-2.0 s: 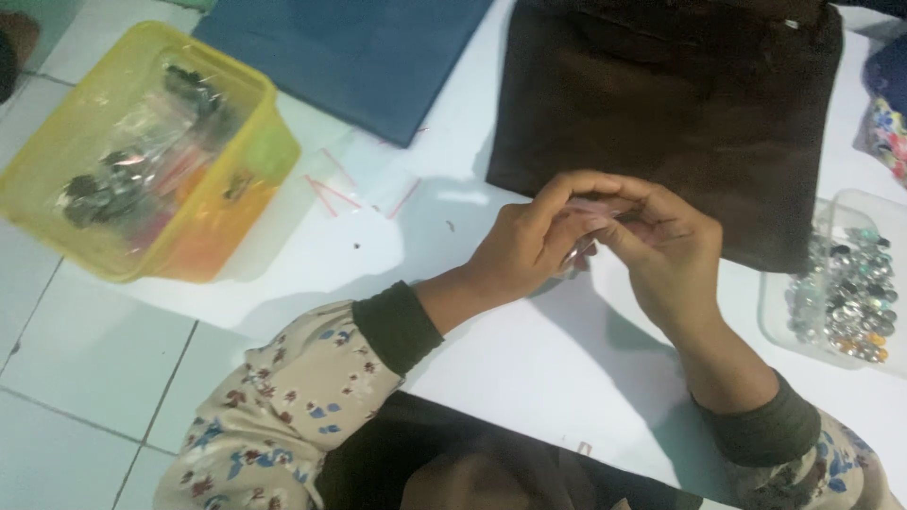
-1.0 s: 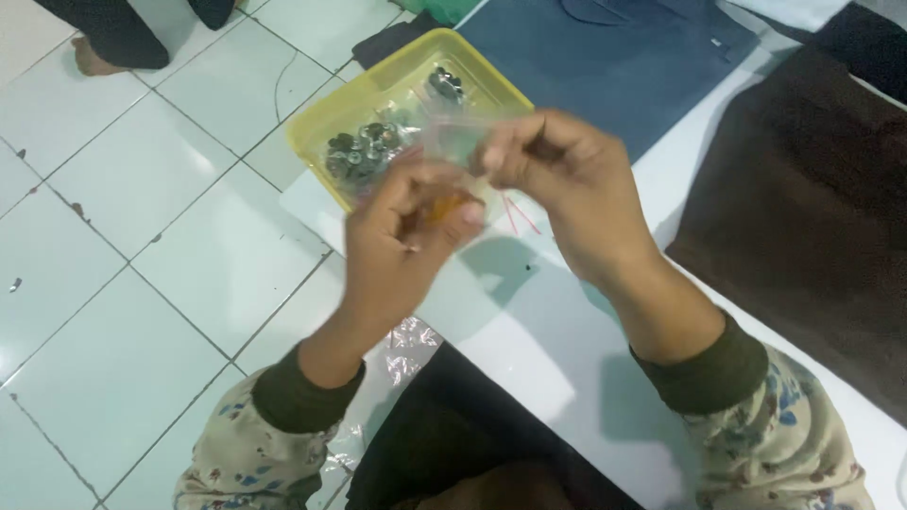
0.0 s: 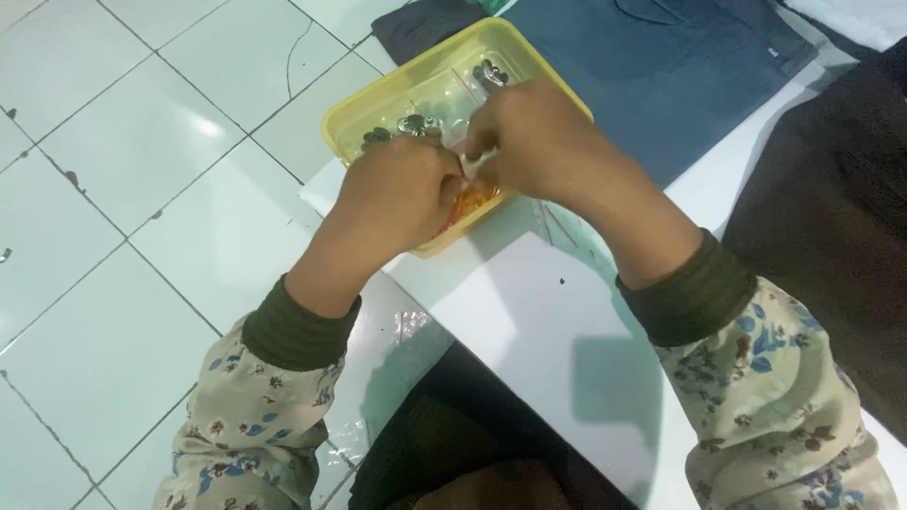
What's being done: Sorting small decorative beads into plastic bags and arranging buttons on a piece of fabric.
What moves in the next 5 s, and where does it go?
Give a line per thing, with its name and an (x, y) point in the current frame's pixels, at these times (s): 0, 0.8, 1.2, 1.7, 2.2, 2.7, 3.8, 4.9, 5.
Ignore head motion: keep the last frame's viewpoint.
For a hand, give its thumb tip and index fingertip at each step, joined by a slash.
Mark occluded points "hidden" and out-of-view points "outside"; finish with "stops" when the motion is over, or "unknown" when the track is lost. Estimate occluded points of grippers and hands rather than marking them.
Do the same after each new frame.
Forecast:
round teal bead: hidden hidden hidden hidden hidden hidden (906, 425) (775, 356) (775, 356)
round teal bead: hidden hidden hidden hidden hidden hidden outside (789, 368) (789, 368)
left hand: (448, 181)/(458, 192) (652, 248)/(644, 245) outside outside outside outside outside (803, 396)/(845, 358) (826, 407)/(882, 368)
right hand: (487, 176)/(475, 158) (639, 227)/(642, 209) outside outside outside outside outside (839, 393)/(858, 381) (874, 409)/(895, 400)

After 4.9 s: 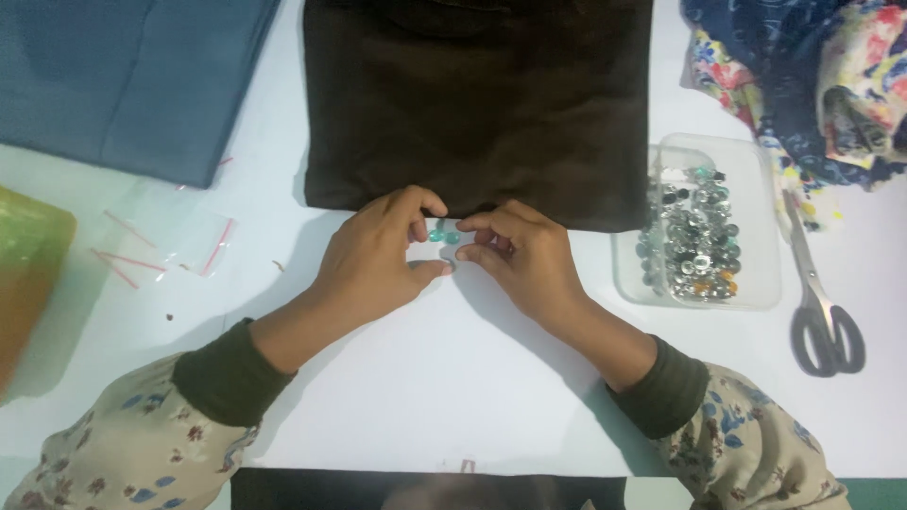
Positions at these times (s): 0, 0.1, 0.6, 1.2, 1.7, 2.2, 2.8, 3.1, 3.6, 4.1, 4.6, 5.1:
round teal bead: hidden hidden hidden hidden hidden hidden hidden (556, 202) (438, 257) stops
round teal bead: hidden hidden hidden hidden hidden hidden hidden (582, 217) (449, 263) (449, 260) stops
left hand: (437, 273)/(438, 217) (447, 274)/(450, 211) (680, 244)/(695, 240) (688, 221)/(685, 233) (697, 216)/(705, 225) (685, 196)/(699, 221) (674, 173)/(703, 173) (553, 213)/(562, 204) (433, 263)/(434, 255) (426, 263)/(428, 263) (464, 253)/(471, 247) (688, 275)/(706, 279)
right hand: (461, 248)/(462, 229) (478, 248)/(483, 230) (762, 150)/(761, 140) (714, 183)/(710, 174) (733, 186)/(714, 184) (728, 196)/(721, 195) (721, 168)/(713, 161) (593, 220)/(590, 211) (455, 268)/(447, 262) (458, 258)/(449, 258) (510, 246)/(520, 244) (775, 245)/(751, 228)

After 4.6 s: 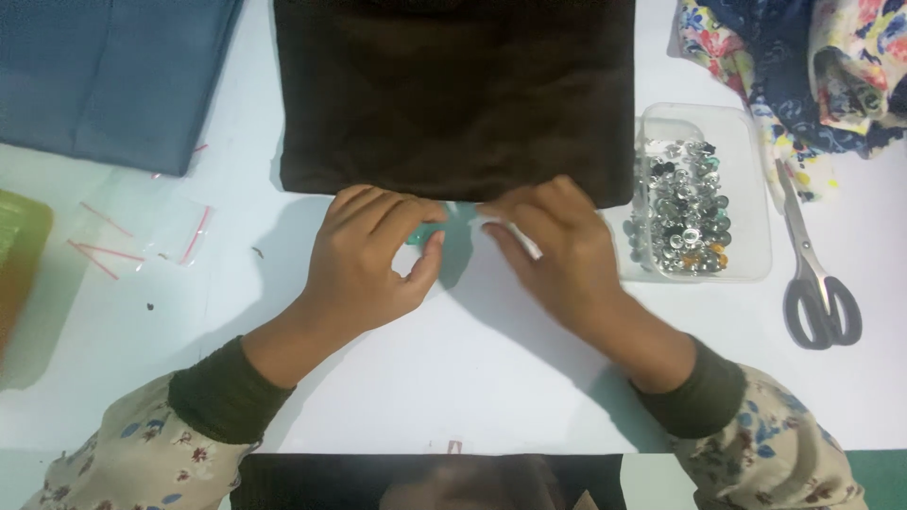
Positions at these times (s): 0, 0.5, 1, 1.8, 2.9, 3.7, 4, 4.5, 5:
round teal bead: hidden hidden hidden hidden hidden hidden (725, 171) (478, 213) (417, 253)
round teal bead: hidden hidden hidden hidden hidden hidden (767, 163) (718, 167) (451, 240)
left hand: (436, 228)/(442, 221) (669, 243)/(687, 247) (665, 184)/(683, 197) (686, 153)/(699, 160) (711, 135)/(729, 127) (683, 198)/(693, 194) (699, 172)/(709, 166) (468, 226)/(469, 214) (414, 266)/(412, 251)
right hand: (483, 219)/(493, 216) (763, 213)/(738, 196) (759, 219)/(720, 197) (771, 193)/(758, 184) (744, 216)/(738, 210) (720, 224)/(718, 216) (756, 177)/(772, 162) (706, 163)/(737, 173) (452, 247)/(458, 234)

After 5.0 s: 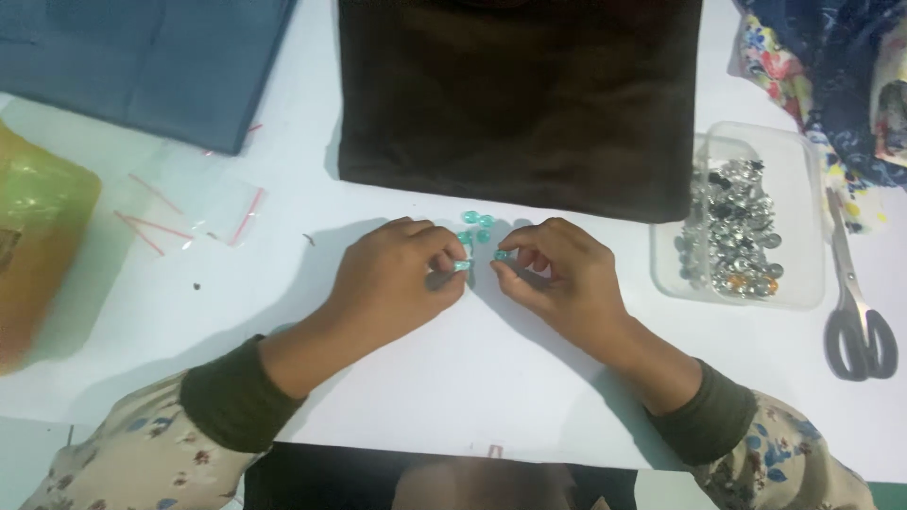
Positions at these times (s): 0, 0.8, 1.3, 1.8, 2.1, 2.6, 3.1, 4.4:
small clear zip bag with red strip: (228, 211) (228, 211) (228, 211) (228, 211) (228, 211) (226, 218) (192, 220) (458, 177)
round teal bead: (502, 255) (479, 252) (476, 251) stops
left hand: (455, 277)/(455, 261) (444, 265)/(448, 245) (436, 263)/(439, 248) (243, 242)/(220, 221) (121, 279)/(89, 263) (197, 265)/(199, 225) (148, 238)/(147, 230) (460, 180)/(457, 172)
right hand: (497, 261)/(505, 248) (481, 255)/(486, 244) (480, 260)/(485, 248) (437, 244)/(447, 237) (277, 297)/(270, 286) (219, 236)/(209, 229) (194, 222)/(156, 222) (479, 171)/(483, 138)

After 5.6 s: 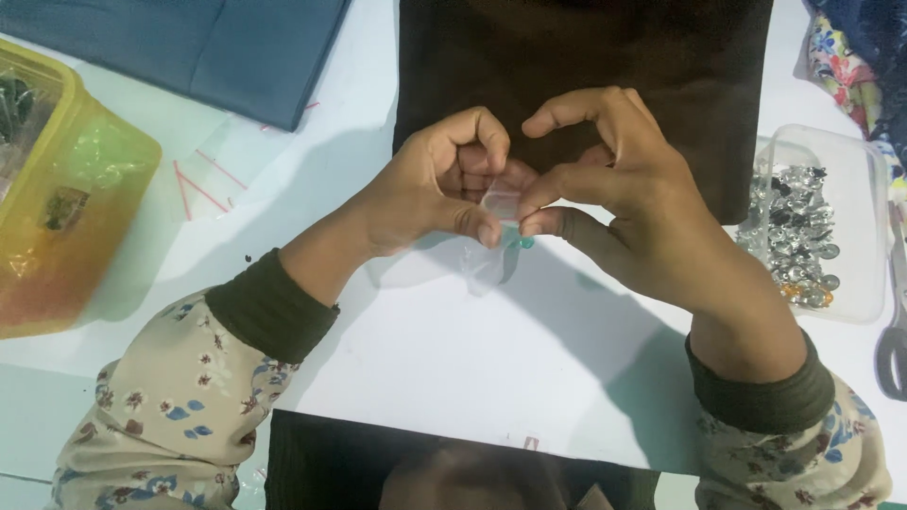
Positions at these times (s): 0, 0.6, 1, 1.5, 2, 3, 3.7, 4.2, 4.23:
small clear zip bag with red strip: (489, 238) (491, 241) (472, 226) (462, 206) (480, 226) (459, 197) (470, 211) stops
round teal bead: (512, 243) (512, 243) (512, 243) (502, 245) (505, 221) hidden hidden hidden hidden
left hand: (500, 236)/(487, 171) (505, 258)/(483, 183) (485, 234)/(458, 159) (491, 242)/(468, 165) (504, 265)/(482, 189) (485, 221)/(450, 149) (498, 240)/(470, 166) (493, 231)/(463, 157) (493, 232)/(463, 158)
right hand: (519, 216)/(518, 217) (499, 250)/(500, 234) (529, 201)/(532, 180) (507, 249)/(501, 245) (506, 229)/(508, 215) (525, 256)/(514, 250) (534, 194)/(529, 186) (511, 228)/(503, 227) (511, 226)/(502, 227)

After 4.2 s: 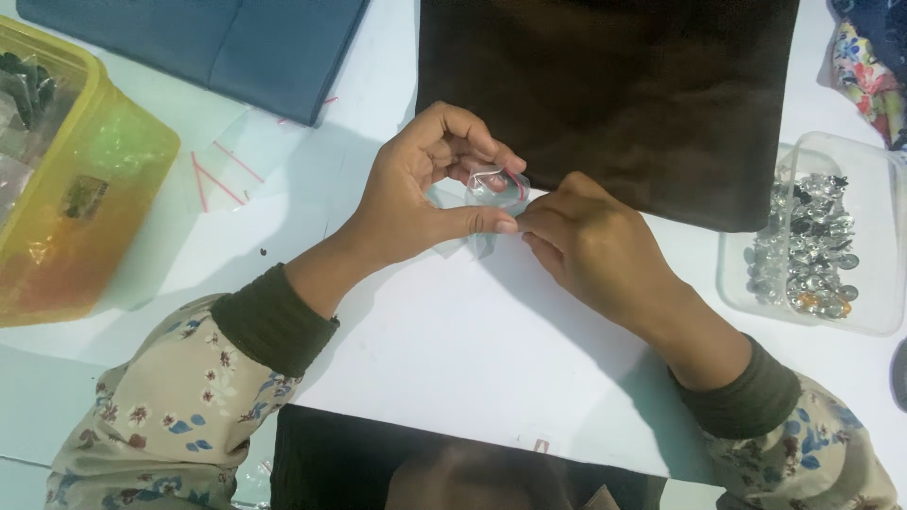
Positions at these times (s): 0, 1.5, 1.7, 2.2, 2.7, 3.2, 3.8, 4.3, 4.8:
small clear zip bag with red strip: (490, 203) (495, 206) (499, 213) (495, 208) (494, 207) (503, 218) (489, 205) (503, 227) (485, 199)
round teal bead: hidden (544, 221) (554, 194) hidden hidden hidden hidden hidden hidden
left hand: (515, 230)/(487, 154) (519, 234)/(489, 163) (524, 240)/(497, 168) (519, 230)/(493, 160) (519, 232)/(490, 164) (524, 246)/(502, 170) (511, 208)/(486, 148) (526, 238)/(509, 166) (520, 234)/(519, 166)
right hand: (528, 225)/(520, 226) (545, 235)/(543, 214) (549, 199)/(557, 186) (560, 205)/(549, 194) (556, 213)/(557, 201) (551, 194)/(563, 167) (541, 216)/(528, 200) (542, 203)/(527, 189) (517, 211)/(522, 193)

